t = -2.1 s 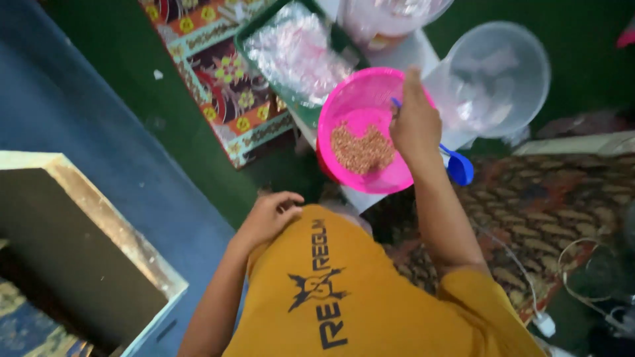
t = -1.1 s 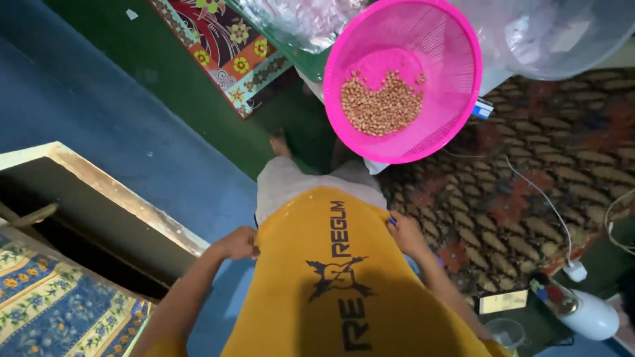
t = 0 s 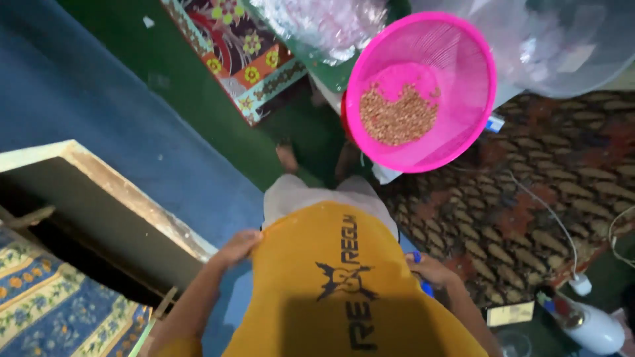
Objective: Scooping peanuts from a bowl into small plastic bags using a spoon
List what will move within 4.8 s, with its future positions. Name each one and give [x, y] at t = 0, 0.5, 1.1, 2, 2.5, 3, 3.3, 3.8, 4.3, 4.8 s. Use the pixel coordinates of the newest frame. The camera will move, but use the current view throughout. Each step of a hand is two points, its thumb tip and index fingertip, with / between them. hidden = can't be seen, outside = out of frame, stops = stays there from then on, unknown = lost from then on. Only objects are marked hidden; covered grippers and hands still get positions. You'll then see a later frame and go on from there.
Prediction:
blue plastic spoon: [418, 270] [417, 224] [423, 211] [356, 178] [396, 184] [406, 198] [394, 201] [463, 124] [406, 115] [421, 123]
small clear zip bag: hidden hidden [329, 158] [304, 156] [358, 178] [332, 172] [320, 179] [319, 149] [297, 156] [309, 144]
left hand: [264, 228]/[266, 233] [330, 83]/[328, 64] [329, 159]/[338, 135] [298, 170]/[296, 159] [357, 184]/[358, 181] [326, 181]/[329, 178] [311, 199]/[316, 182] [311, 164]/[312, 156] [291, 169]/[291, 161] [304, 156]/[303, 149]
right hand: [399, 259]/[403, 265] [405, 222]/[404, 228] [343, 206]/[359, 153] [317, 171]/[334, 167] [351, 185]/[357, 177] [336, 174]/[341, 173] [328, 186]/[335, 184] [503, 138]/[478, 129] [416, 135]/[415, 119] [449, 144]/[442, 132]

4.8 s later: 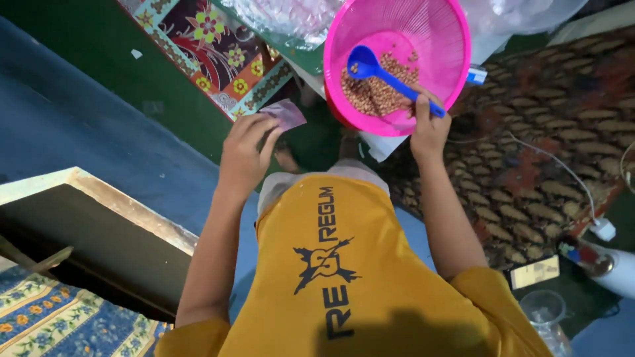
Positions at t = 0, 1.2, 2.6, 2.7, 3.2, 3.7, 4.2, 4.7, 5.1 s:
blue plastic spoon: [393, 81] [388, 135] [458, 105] [583, 79] [478, 71] [395, 164] [431, 176] [397, 191] [408, 189]
small clear zip bag: [284, 116] [350, 135] [511, 23] outside hidden hidden hidden hidden hidden
left hand: [281, 128]/[279, 121] [349, 135]/[345, 125] [345, 134]/[340, 117] [350, 140]/[350, 126] [308, 161]/[306, 150] [287, 69]/[288, 63] [325, 25]/[324, 14] [318, 33]/[317, 33] [311, 28]/[310, 29]
right hand: [424, 95]/[415, 86] [360, 137]/[366, 113] [493, 46]/[492, 53] outside outside [372, 167]/[373, 160] [411, 176]/[408, 172] [379, 187]/[377, 182] [393, 187]/[388, 179]

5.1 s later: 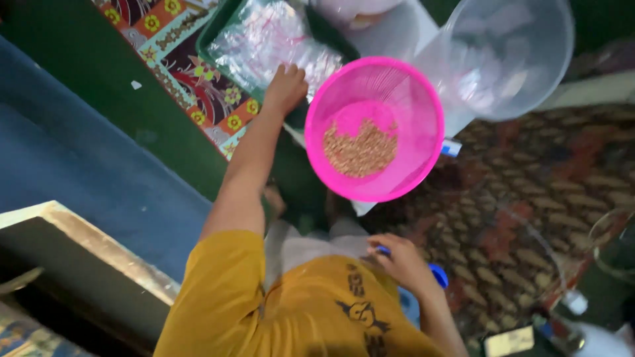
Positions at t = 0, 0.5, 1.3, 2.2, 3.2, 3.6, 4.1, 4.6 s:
blue plastic spoon: [385, 252] [387, 231] [373, 197] [311, 207] [374, 220] [401, 209] [383, 145] [375, 156]
small clear zip bag: hidden [276, 64] [300, 186] [281, 197] [300, 206] [291, 213] [307, 223] [271, 218]
left hand: [302, 84]/[301, 84] [279, 63]/[274, 65] [290, 186]/[291, 173] [285, 218]/[287, 210] [299, 225]/[301, 216] [282, 224]/[288, 217] [298, 228]/[301, 217] [263, 224]/[270, 215]
right hand: [370, 249]/[367, 240] [368, 232]/[365, 224] [336, 189]/[334, 186] [276, 216]/[281, 207] [309, 214]/[319, 211] [415, 188]/[405, 182] [391, 158]/[391, 145] [389, 170]/[387, 158]

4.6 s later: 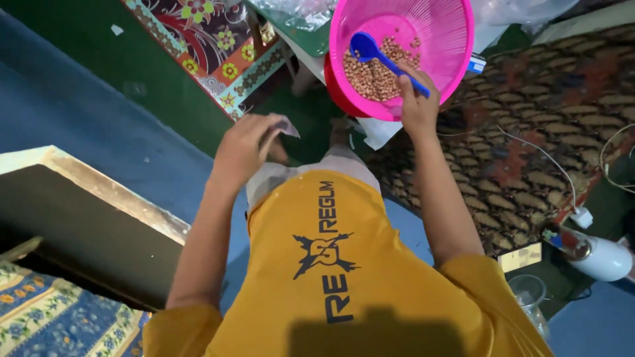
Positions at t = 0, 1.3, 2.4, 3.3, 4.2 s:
blue plastic spoon: [389, 63] [416, 91] [383, 111] outside [394, 155]
small clear zip bag: [285, 127] [359, 56] [347, 108] hidden hidden
left hand: [277, 134]/[284, 124] [355, 63]/[351, 43] [343, 113]/[346, 108] [348, 133]/[351, 121] [291, 3]/outside
right hand: [405, 76]/[401, 66] [421, 137]/[423, 117] [348, 114]/[349, 107] outside [379, 158]/[376, 154]

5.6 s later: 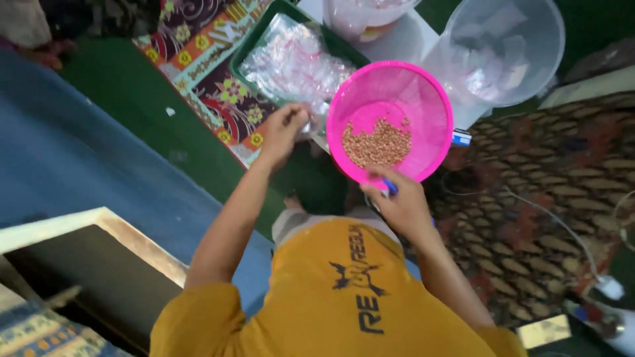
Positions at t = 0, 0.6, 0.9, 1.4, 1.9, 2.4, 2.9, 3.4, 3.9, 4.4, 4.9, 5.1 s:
blue plastic spoon: [390, 187] [358, 178] [329, 192] [373, 175] [342, 184] [348, 180] [382, 176] [426, 131] [378, 135] [397, 133] [424, 133] [409, 149]
small clear zip bag: [311, 123] [313, 189] [297, 202] [339, 184] [302, 181] [321, 178] [345, 188] [317, 177] [321, 179] [328, 167] [349, 141] [355, 137]
left hand: [309, 111]/[313, 111] [307, 191]/[305, 178] [293, 199]/[294, 187] [343, 183]/[342, 178] [315, 197]/[312, 192] [315, 183]/[316, 181] [341, 187]/[343, 184] [310, 181]/[311, 174] [316, 184]/[316, 178] [324, 169]/[324, 167] [346, 141]/[344, 135] [351, 134]/[339, 129]
right hand: [360, 189]/[365, 169] [323, 183]/[325, 177] [306, 201]/[303, 195] [335, 184]/[342, 174] [312, 196]/[310, 184] [332, 183]/[338, 177] [360, 174]/[366, 171] [445, 137]/[435, 131] [387, 149]/[384, 137] [412, 147]/[407, 135] [448, 153]/[438, 137] [431, 180]/[423, 162]

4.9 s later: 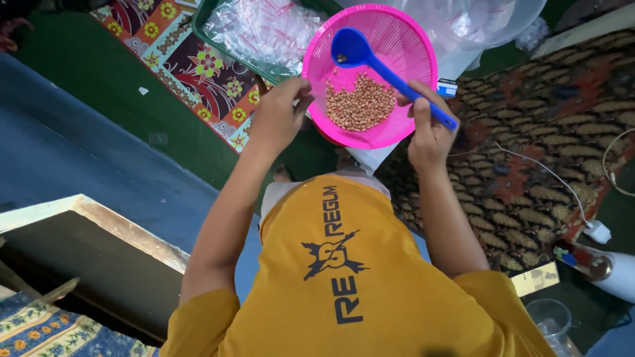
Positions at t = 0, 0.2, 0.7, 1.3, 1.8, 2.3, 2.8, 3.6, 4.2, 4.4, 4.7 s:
blue plastic spoon: [393, 78] [375, 95] [376, 106] [350, 142] [315, 151] [432, 106] [446, 67] [408, 173] [392, 167] [371, 170] [350, 142]
small clear zip bag: [316, 98] [323, 93] [324, 84] [310, 143] [286, 156] [459, 47] outside hidden hidden hidden hidden
small clear zip bag: hidden hidden hidden hidden hidden hidden hidden hidden [284, 48] [262, 44] [290, 104]
left hand: [314, 98]/[310, 91] [319, 91]/[305, 85] [317, 92]/[313, 87] [314, 149]/[312, 133] [288, 158]/[288, 155] [322, 145]/[313, 123] [284, 148]/[283, 140] [293, 56]/[300, 39] [278, 42]/[285, 36] [259, 42]/[261, 34] [286, 110]/[286, 108]
right hand: [419, 98]/[408, 82] [400, 126]/[391, 108] [404, 152]/[394, 126] [316, 149]/[315, 141] [288, 160]/[289, 155] [455, 67]/[454, 71] outside [387, 178]/[387, 169] [374, 168]/[371, 158] [350, 173]/[348, 162] [321, 151]/[320, 141]

